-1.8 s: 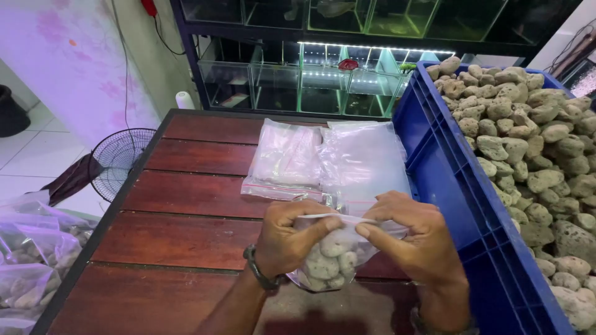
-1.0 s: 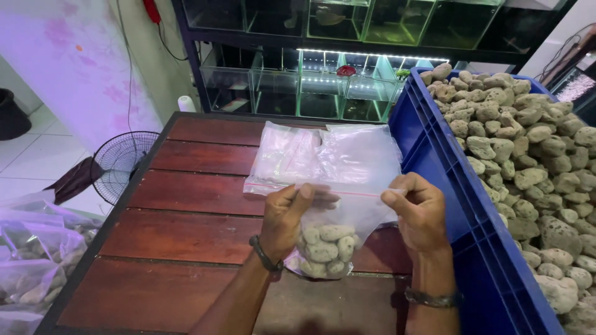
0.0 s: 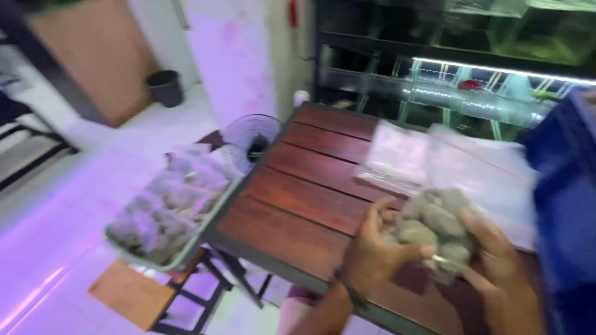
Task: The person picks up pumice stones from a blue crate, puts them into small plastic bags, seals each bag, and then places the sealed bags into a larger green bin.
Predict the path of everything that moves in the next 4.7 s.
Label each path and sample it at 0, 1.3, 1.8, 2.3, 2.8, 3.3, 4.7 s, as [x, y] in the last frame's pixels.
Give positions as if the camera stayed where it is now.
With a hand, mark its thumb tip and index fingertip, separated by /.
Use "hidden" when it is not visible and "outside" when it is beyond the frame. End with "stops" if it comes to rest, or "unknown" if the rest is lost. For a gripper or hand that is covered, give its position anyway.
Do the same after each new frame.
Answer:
clear zip bag of pumice stones: [440, 219] [199, 118] [188, 126] [182, 133] [185, 154] [189, 157] hidden
left hand: [429, 250]/[398, 204] [210, 211]/[209, 203] [185, 160]/[191, 160] [170, 177]/[175, 177] [184, 180]/[183, 176] [175, 165]/[177, 163] [458, 216]/[453, 213]
right hand: [463, 217]/[442, 201] [202, 109]/[198, 105] [189, 119]/[192, 126] [187, 118]/[182, 125] [191, 151]/[195, 152] [197, 123]/[203, 120] [490, 220]/[487, 223]

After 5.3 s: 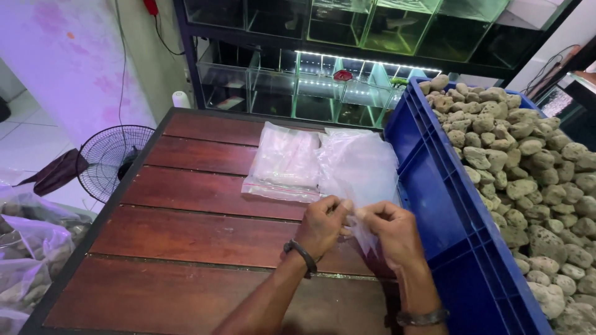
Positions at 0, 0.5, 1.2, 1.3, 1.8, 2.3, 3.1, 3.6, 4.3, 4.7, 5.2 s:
clear plastic zip bag: [359, 197] [361, 224] [360, 229] [360, 232] [361, 233] [360, 235] [361, 234] [369, 233] [375, 223] [382, 235] [485, 285]
left hand: [353, 202]/[352, 213] [361, 205]/[358, 212] [353, 205]/[353, 216] [360, 209]/[355, 216] [357, 212]/[361, 213] [359, 215]/[357, 206] [358, 218]/[347, 228] [363, 226]/[353, 234] [361, 224]/[347, 237] [366, 216]/[352, 225] [482, 270]/[491, 235]
right hand: [359, 215]/[362, 215] [360, 206]/[362, 208] [360, 216]/[359, 221] [357, 216]/[359, 225] [363, 216]/[365, 223] [351, 229]/[359, 222] [366, 225]/[359, 227] [373, 232]/[367, 226] [399, 214]/[396, 214] [397, 223]/[399, 216] [459, 279]/[485, 241]

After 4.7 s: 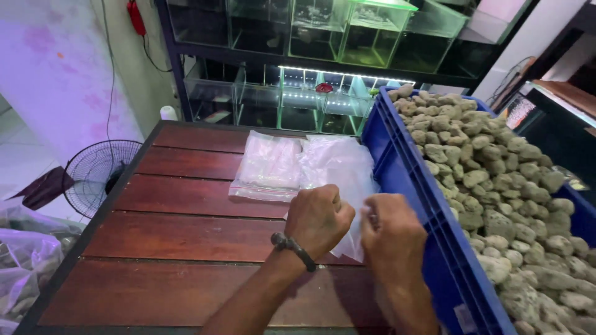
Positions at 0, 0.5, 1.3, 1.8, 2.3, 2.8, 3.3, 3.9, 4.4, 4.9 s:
clear plastic zip bag: [354, 223] [430, 250] [447, 283] [481, 293] [465, 282] [456, 275] outside [518, 232] [497, 214] [523, 202]
handful of pumice stones: hidden hidden hidden [494, 283] [497, 284] [495, 283] [567, 236] outside [588, 210] [522, 215]
left hand: [340, 208]/[328, 216] [423, 234]/[430, 206] [449, 280]/[426, 262] [477, 293]/[451, 277] [454, 265]/[441, 253] [445, 261]/[433, 249] outside [547, 218]/[541, 202] [521, 193]/[523, 194] [561, 181]/[558, 183]
right hand: [367, 212]/[368, 205] [410, 247]/[432, 217] [501, 309]/[483, 248] [480, 305]/[468, 258] [502, 310]/[469, 255] [497, 306]/[461, 256] [565, 255]/[539, 212] outside [593, 201]/[530, 200] [555, 142]/[541, 170]

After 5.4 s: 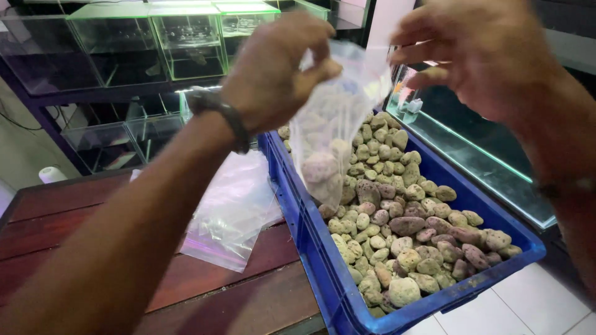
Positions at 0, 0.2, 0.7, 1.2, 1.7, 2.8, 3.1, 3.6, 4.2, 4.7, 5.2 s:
clear plastic zip bag: [331, 126] [306, 127] [281, 239] [291, 231] [287, 227] [275, 244] [272, 244] [269, 247] [281, 252] [264, 240] [262, 242]
handful of pumice stones: [324, 167] [297, 176] [274, 269] [285, 250] hidden hidden hidden hidden hidden hidden hidden
handful of pumice stones: hidden hidden [373, 195] [375, 197] [357, 170] hidden hidden hidden hidden hidden hidden
handful of pumice stones: hidden hidden hidden hidden hidden [390, 221] [390, 221] [390, 231] [398, 231] [386, 198] [288, 196]
left hand: [333, 66]/[321, 68] [298, 48]/[282, 49] [285, 206]/[278, 207] [279, 224]/[292, 221] [279, 222]/[286, 224] [259, 220]/[270, 224] [256, 224]/[266, 225] [273, 231]/[266, 238] [289, 212]/[292, 187] [286, 203]/[287, 203] [278, 225]/[266, 224]
right hand: [427, 10]/[403, 31] [386, 163]/[380, 157] [369, 211]/[365, 181] [360, 213]/[364, 194] [358, 168]/[350, 169] [381, 239]/[374, 203] [380, 236]/[377, 211] [384, 246]/[376, 231] [391, 251]/[385, 230] [383, 211]/[376, 210] [273, 191]/[268, 189]

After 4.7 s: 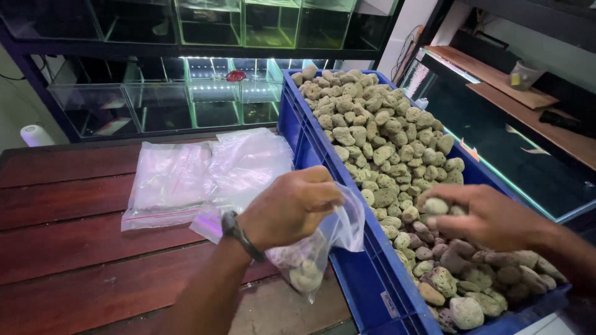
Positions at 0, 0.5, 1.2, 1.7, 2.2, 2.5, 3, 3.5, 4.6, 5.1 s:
clear plastic zip bag: [312, 244] [313, 247] [306, 239] [303, 234] [295, 238] [288, 214] [285, 218] [282, 216] [275, 219] [277, 215]
handful of pumice stones: [440, 208] [347, 199] hidden hidden hidden hidden hidden hidden hidden hidden
left hand: [338, 205]/[341, 206] [332, 229]/[319, 227] [324, 217]/[315, 219] [321, 206]/[313, 204] [265, 207]/[264, 200] [253, 204]/[246, 212] [250, 204]/[245, 204] [261, 205]/[267, 198] [264, 203]/[268, 203] [249, 194]/[244, 188]
right hand: [432, 222]/[422, 219] [327, 191]/[317, 187] [309, 180]/[319, 199] [349, 195]/[340, 207] [333, 210]/[334, 216] [344, 210]/[348, 217] [376, 197]/[361, 185] [385, 233]/[370, 219] [288, 165]/[291, 167] [314, 194]/[317, 195]

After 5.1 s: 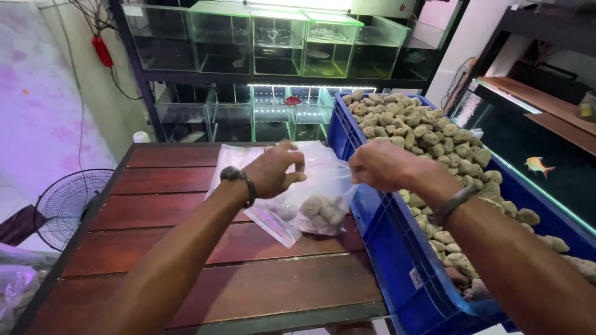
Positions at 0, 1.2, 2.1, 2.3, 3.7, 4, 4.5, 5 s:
clear plastic zip bag: [323, 198] [288, 222] [283, 220] [283, 220] [280, 219] [279, 219] [284, 218] [286, 217]
left hand: [302, 179]/[299, 175] [270, 198]/[273, 199] [279, 191]/[281, 191] [280, 197]/[279, 197] [271, 184]/[274, 187] [271, 189]/[273, 189] [267, 188]/[268, 188] [262, 186]/[263, 186]
right hand: [355, 183]/[357, 184] [321, 199]/[319, 200] [301, 198]/[300, 196] [300, 198]/[295, 196] [293, 192]/[292, 193] [279, 188]/[281, 195] [308, 194]/[312, 195] [330, 193]/[337, 197]

